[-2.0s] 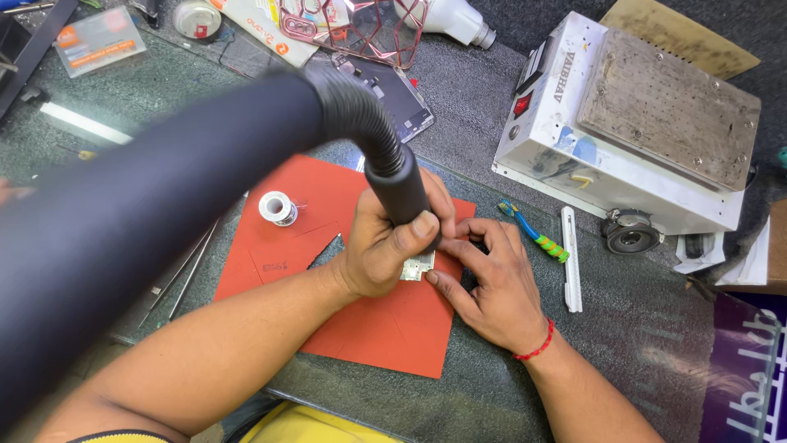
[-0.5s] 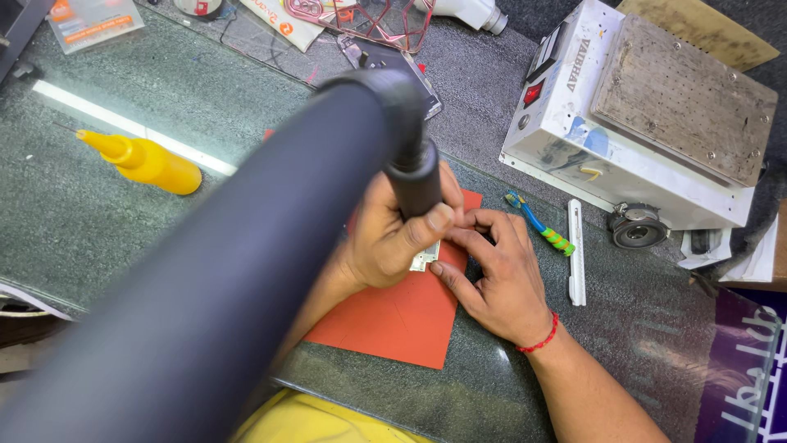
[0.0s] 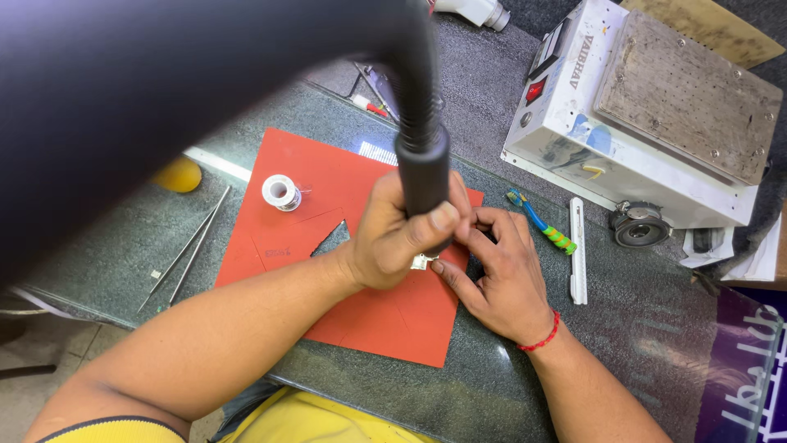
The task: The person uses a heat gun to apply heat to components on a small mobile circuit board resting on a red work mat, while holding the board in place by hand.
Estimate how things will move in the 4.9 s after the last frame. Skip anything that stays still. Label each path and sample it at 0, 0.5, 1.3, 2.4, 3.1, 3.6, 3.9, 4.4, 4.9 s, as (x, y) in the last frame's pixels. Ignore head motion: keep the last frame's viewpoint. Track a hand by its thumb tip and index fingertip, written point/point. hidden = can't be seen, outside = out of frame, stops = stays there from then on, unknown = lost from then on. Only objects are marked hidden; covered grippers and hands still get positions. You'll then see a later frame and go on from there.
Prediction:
black heat gun with hose: (423, 172) (411, 162) (416, 168) (413, 168) (421, 178) (411, 169) (413, 168) (410, 171) (420, 174)
left hand: (448, 213)/(453, 226) (442, 193)/(448, 205) (448, 203)/(457, 209) (445, 202)/(453, 214) (452, 215)/(457, 221) (444, 202)/(453, 207) (446, 202)/(454, 214) (446, 202)/(455, 197) (451, 215)/(458, 219)

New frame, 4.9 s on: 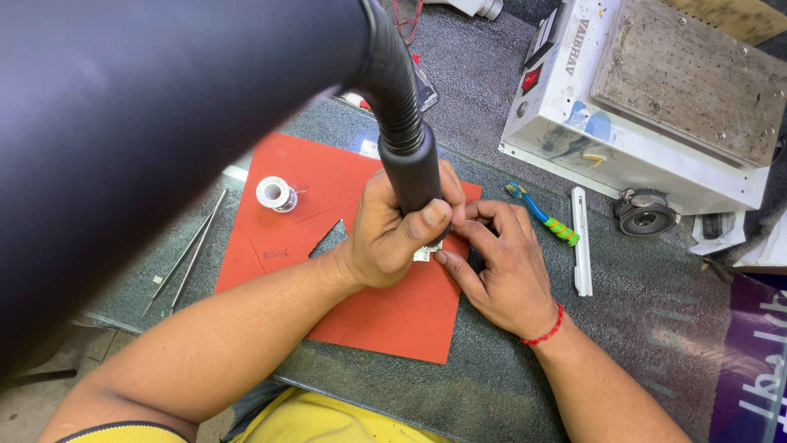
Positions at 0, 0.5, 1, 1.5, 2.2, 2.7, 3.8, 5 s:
left hand: (444, 211)/(453, 215) (441, 206)/(447, 210) (440, 200)/(455, 208) (437, 197)/(450, 204) (438, 205)/(450, 211) stops

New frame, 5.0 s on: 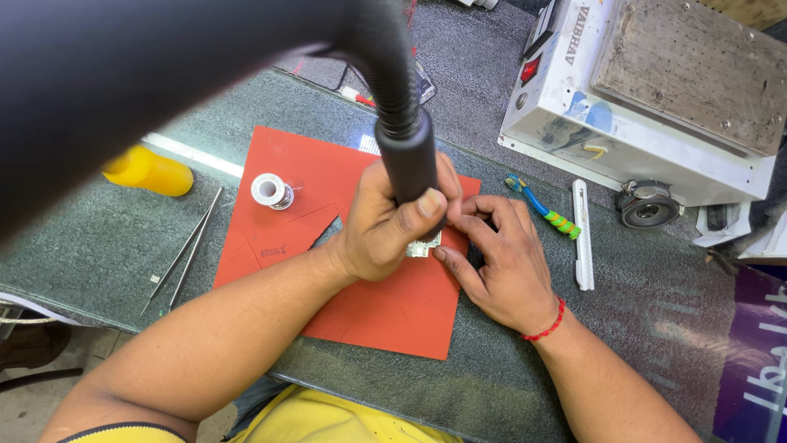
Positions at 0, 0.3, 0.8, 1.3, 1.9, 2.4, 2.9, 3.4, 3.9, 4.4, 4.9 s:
black heat gun with hose: (408, 159) (407, 162) (400, 164) (414, 167) (415, 171) (398, 164) (417, 176) (393, 158) (395, 159) (408, 162) (405, 169)
left hand: (439, 200)/(449, 208) (441, 204)/(450, 205) (438, 197)/(446, 189) (443, 205)/(449, 216) (444, 211)/(449, 218) (439, 199)/(447, 190) (448, 218)/(456, 213) (431, 193)/(442, 189) (432, 193)/(444, 182) (445, 203)/(450, 211) (441, 207)/(450, 209)

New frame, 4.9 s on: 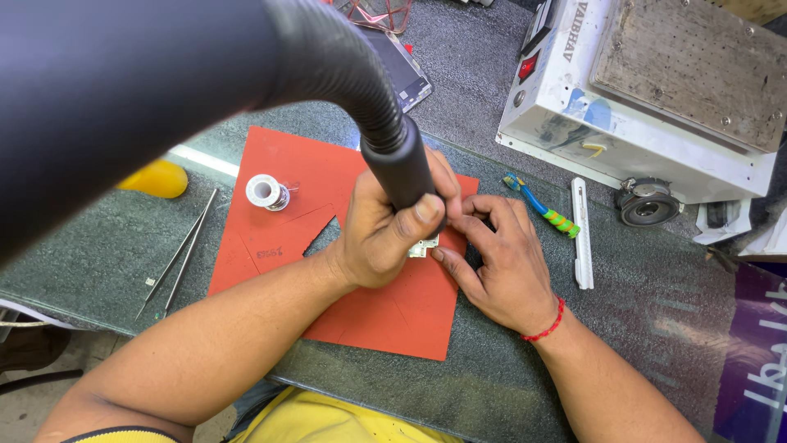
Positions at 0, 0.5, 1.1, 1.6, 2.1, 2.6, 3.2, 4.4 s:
black heat gun with hose: (398, 165) (390, 166) (370, 166) (369, 178) (373, 184) (372, 175) (374, 184) (382, 183)
left hand: (436, 203)/(445, 204) (434, 205)/(440, 195) (418, 199)/(427, 186) (420, 216)/(429, 196) (425, 223)/(431, 200) (425, 210)/(429, 188) (428, 218)/(436, 193) (427, 221)/(435, 201)

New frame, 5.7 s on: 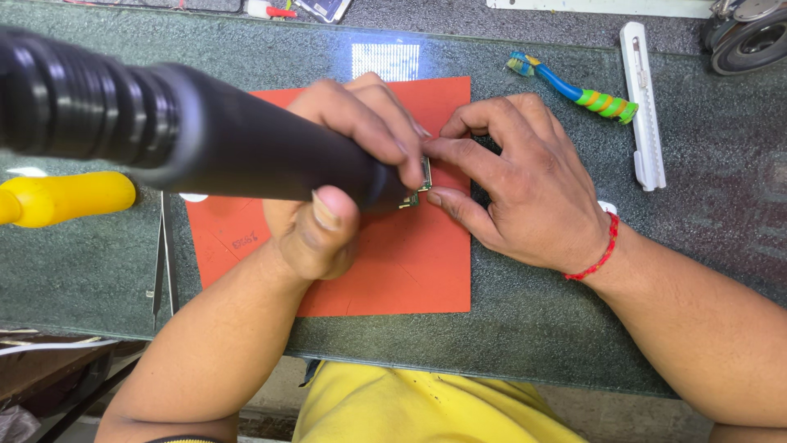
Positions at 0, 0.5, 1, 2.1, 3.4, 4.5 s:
black heat gun with hose: (268, 148) (256, 147) (248, 143) (261, 54) (216, 57) (244, 58)
left hand: (339, 201)/(378, 143) (338, 189)/(379, 126) (335, 194)/(372, 129) (320, 98)/(359, 114) (266, 90)/(330, 98) (289, 107)/(358, 114)
right hand: (437, 201)/(432, 150) (436, 199)/(431, 148) (436, 198)/(431, 147) (419, 182)/(415, 130) stops

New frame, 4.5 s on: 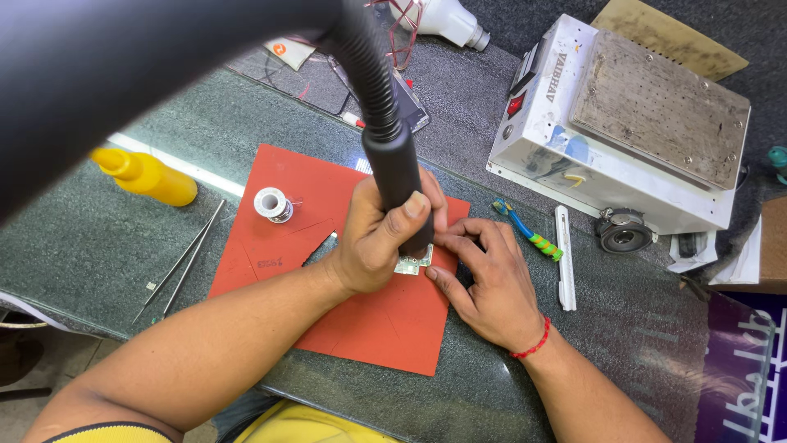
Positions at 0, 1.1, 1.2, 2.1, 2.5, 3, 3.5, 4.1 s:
black heat gun with hose: (395, 170) (382, 169) (399, 171) (383, 173) (384, 187) (373, 188) (392, 202) (378, 193)
left hand: (420, 199)/(432, 216) (413, 198)/(426, 199) (428, 204)/(431, 224) (413, 204)/(423, 205) (414, 223)/(421, 209) (411, 222)/(421, 214) (418, 241)/(427, 236) (408, 231)/(425, 227)

